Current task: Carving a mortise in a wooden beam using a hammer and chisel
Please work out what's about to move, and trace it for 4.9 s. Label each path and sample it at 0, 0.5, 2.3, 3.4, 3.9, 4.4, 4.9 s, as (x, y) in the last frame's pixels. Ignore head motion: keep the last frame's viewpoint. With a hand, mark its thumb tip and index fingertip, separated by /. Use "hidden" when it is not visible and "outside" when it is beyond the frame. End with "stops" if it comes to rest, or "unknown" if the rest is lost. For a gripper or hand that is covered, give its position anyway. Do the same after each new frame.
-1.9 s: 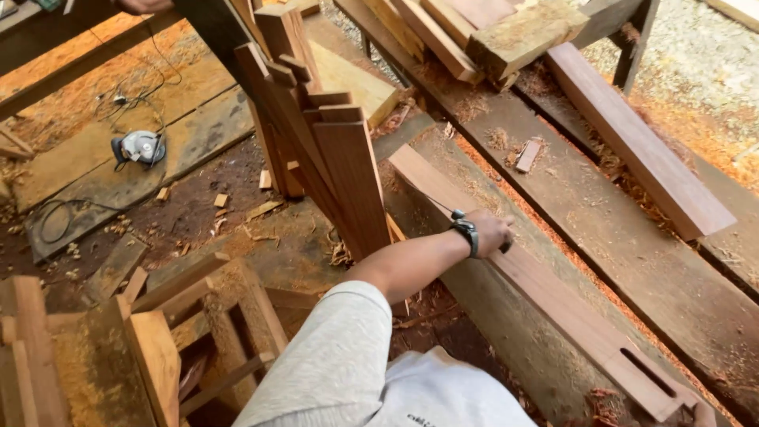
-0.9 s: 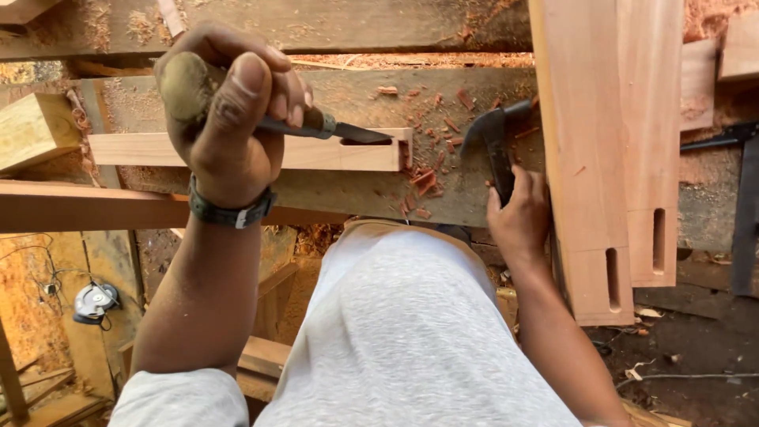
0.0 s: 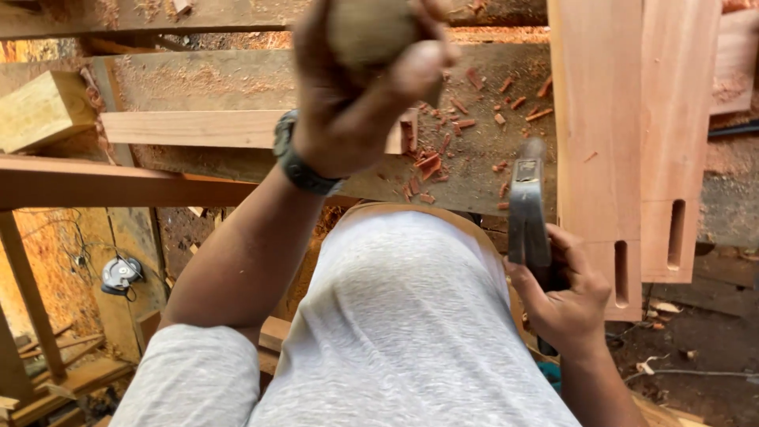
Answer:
claw hammer with black handle: (535, 243) (579, 155) (371, 163) (608, 177) (586, 180) (628, 190) (614, 183)
wooden-handled chisel: (385, 47) (333, 153) (456, 229) (253, 177) (331, 112) (353, 56) (366, 77)
pale wooden beam with a mortise: (255, 129) (255, 129) (255, 129) (252, 153) (235, 133) (159, 59) (159, 59)
left hand: (432, 57)/(401, 12) (319, 122)/(315, 142) (456, 209)/(451, 214) (336, 172)/(323, 138) (336, 138)/(332, 118) (394, 41)/(386, 55) (409, 67)/(396, 53)
right hand: (515, 264)/(541, 229) (571, 214)/(619, 121) (439, 202)/(384, 149) (595, 220)/(638, 162) (576, 228)/(619, 169) (598, 224)/(650, 171) (589, 220)/(643, 167)

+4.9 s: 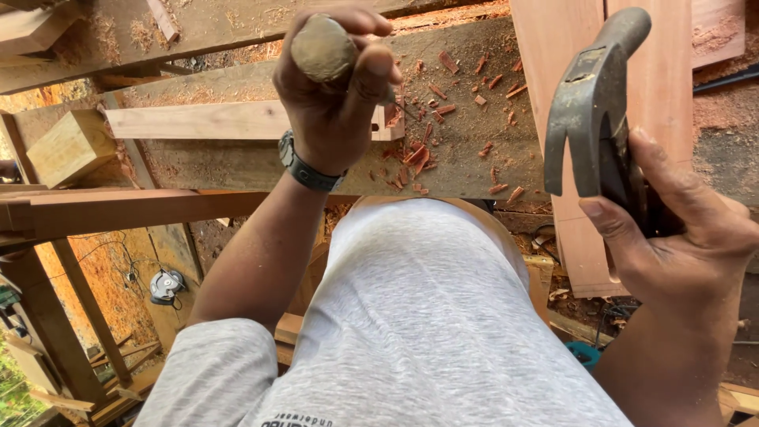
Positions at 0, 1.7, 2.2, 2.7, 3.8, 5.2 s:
claw hammer with black handle: (613, 154) hidden (274, 116) (226, 140) (321, 118) (351, 149)
wooden-handled chisel: (338, 65) (360, 89) (349, 90) (311, 105) (366, 101) (362, 100)
left hand: (380, 52)/(369, 36) (337, 94)/(334, 100) (321, 101)/(317, 92) (338, 96)/(332, 101) (322, 140)/(337, 99) (358, 97)/(356, 100)

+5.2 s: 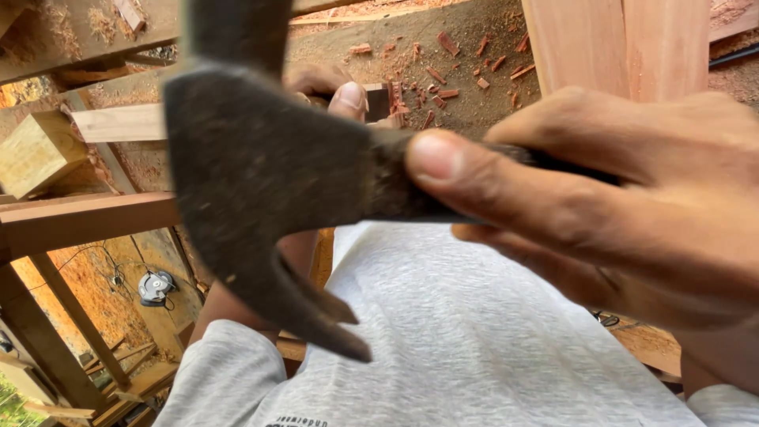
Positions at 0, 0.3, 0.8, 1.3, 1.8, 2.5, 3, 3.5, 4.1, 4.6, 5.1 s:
claw hammer with black handle: (379, 172) (331, 139) (343, 115) (496, 128) (584, 141) (500, 177) (391, 192) (402, 192) (439, 189) (401, 179) (409, 193)
wooden-handled chisel: (370, 104) (364, 106) (346, 78) (324, 43) (283, 117) (313, 136) (311, 161) (325, 169) (313, 141) (323, 152) (314, 137)
left hand: (367, 102)/(363, 104) (337, 114)/(339, 105) (371, 77)/(364, 57) (370, 20)/(384, 45) (335, 93)/(334, 98) (353, 120)/(349, 121) (366, 123)/(356, 141) (389, 175)/(382, 131) (369, 142)/(361, 121) (376, 126)/(367, 120) (397, 116)/(358, 118)
right hand: (454, 176)/(401, 123) (428, 174)/(351, 123) (423, 167)/(360, 100) (514, 190)/(532, 108) (574, 205)/(614, 122) (516, 235)/(535, 162) (461, 230)/(417, 185) (472, 235)/(422, 174) (498, 236)/(468, 169) (464, 219)/(422, 162) (467, 231)/(432, 178)

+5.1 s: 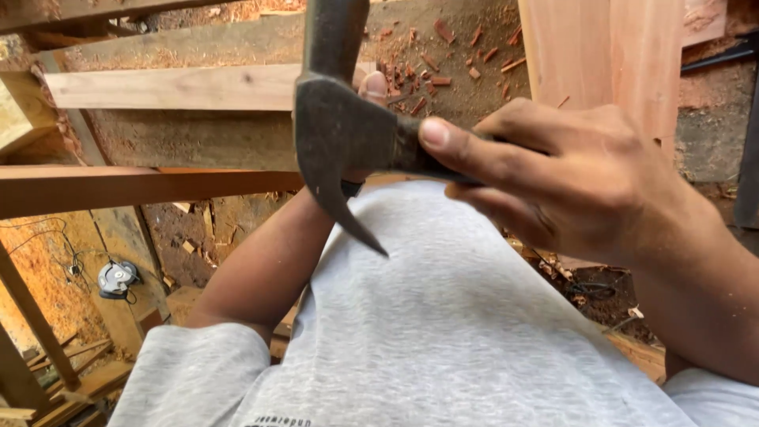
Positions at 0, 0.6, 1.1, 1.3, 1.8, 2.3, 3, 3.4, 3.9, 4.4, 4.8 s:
claw hammer with black handle: (406, 145) (510, 132) (521, 114) (461, 121) (341, 104) (333, 107) (338, 86) (329, 90) (298, 128) (357, 89) (452, 79)
wooden-handled chisel: (310, 98) (300, 59) (295, 61) (285, 67) (356, 74) (360, 73) (367, 63) (367, 68) (317, 94) (363, 55) (336, 54)
left hand: (392, 92)/(354, 89) (350, 17)/(343, 36) (328, 30)/(332, 43) (331, 36)/(330, 55) (338, 72)/(304, 79) (338, 72)/(312, 71) (339, 63)/(333, 62) (343, 72)/(325, 65) (346, 65)/(334, 71) (367, 77)/(353, 66) (413, 54)/(407, 64)
right hand: (460, 189)/(431, 128) (526, 195)/(540, 106) (533, 189)/(551, 91) (503, 189)/(494, 90) (419, 159)/(365, 89) (416, 149)/(368, 80) (421, 147)/(370, 71) (414, 153)/(362, 81) (399, 152)/(343, 111) (412, 158)/(388, 89) (465, 142)/(477, 60)

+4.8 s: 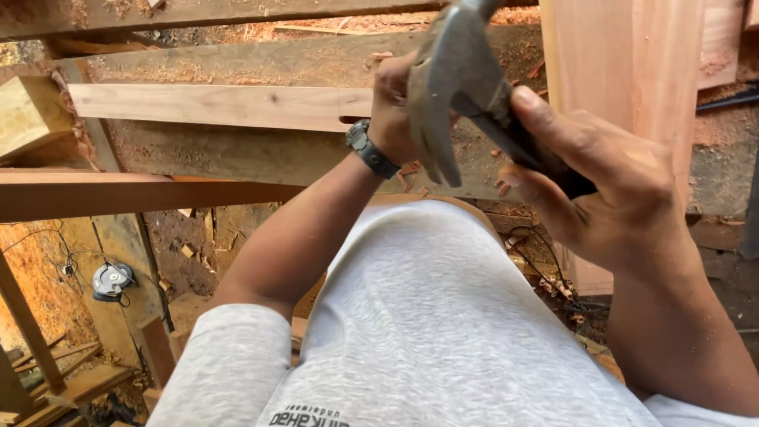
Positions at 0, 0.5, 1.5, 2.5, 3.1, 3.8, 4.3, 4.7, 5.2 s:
claw hammer with black handle: (500, 113) (550, 120) (416, 136) (580, 170) (601, 184) (604, 193) (592, 200) (593, 199) (565, 213)
wooden-handled chisel: (383, 80) (347, 81) hidden (371, 30) (464, 142) (357, 102) (359, 96) (359, 63) (360, 21)
left hand: (453, 81)/(447, 90) (392, 43)/(384, 66) (423, 107)/(421, 112) (436, 14)/(420, 62) (477, 164)/(463, 161) (403, 86)/(388, 112) (403, 77)/(386, 108) unknown
right hand: (508, 171)/(529, 97) (540, 165)/(579, 96) (473, 184)/(436, 133) (563, 210)/(611, 161) (580, 220)/(629, 176) (583, 224)/(625, 176) (572, 224)/(612, 176) (573, 226)/(613, 176) (542, 236)/(593, 191)

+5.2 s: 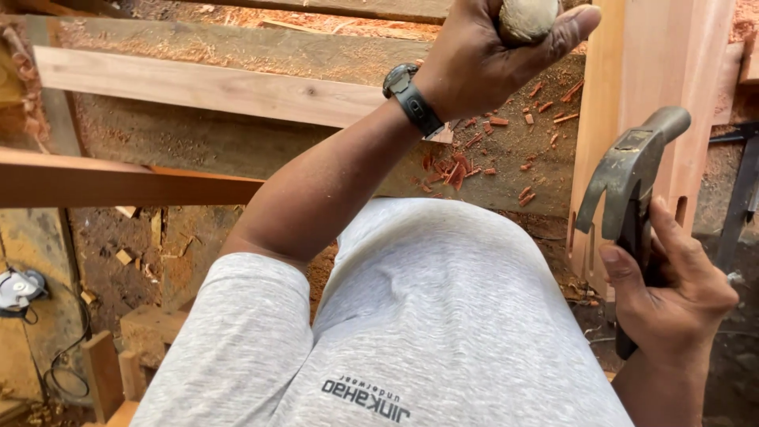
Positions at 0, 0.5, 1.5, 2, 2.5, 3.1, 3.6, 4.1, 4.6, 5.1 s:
claw hammer with black handle: (634, 225) (669, 208) (689, 202) (688, 199) (672, 187) (548, 157) (556, 160) (534, 140) (531, 151) (640, 146)
wooden-handled chisel: (525, 21) (506, 39) (506, 51) (502, 51) (503, 69) (474, 107) (468, 103) (486, 87) (505, 70) (524, 53)
left hand: (592, 24)/(546, 46) (559, 47)/(516, 65) (555, 61)/(504, 78) (548, 57)/(515, 79) (545, 77)/(503, 90) (512, 146)/(501, 127) (528, 122)/(486, 128) (509, 130)/(502, 127) (526, 125)/(507, 137) (583, 66)/(563, 50)
right hand: (611, 247)/(663, 207) (626, 245)/(668, 187) (651, 249)/(634, 206) (641, 258)/(630, 261) (644, 238)/(681, 175) (556, 211)/(581, 143) (558, 217)/(583, 148) (559, 203)/(569, 136) (561, 201)/(562, 144) (632, 197)/(678, 130)

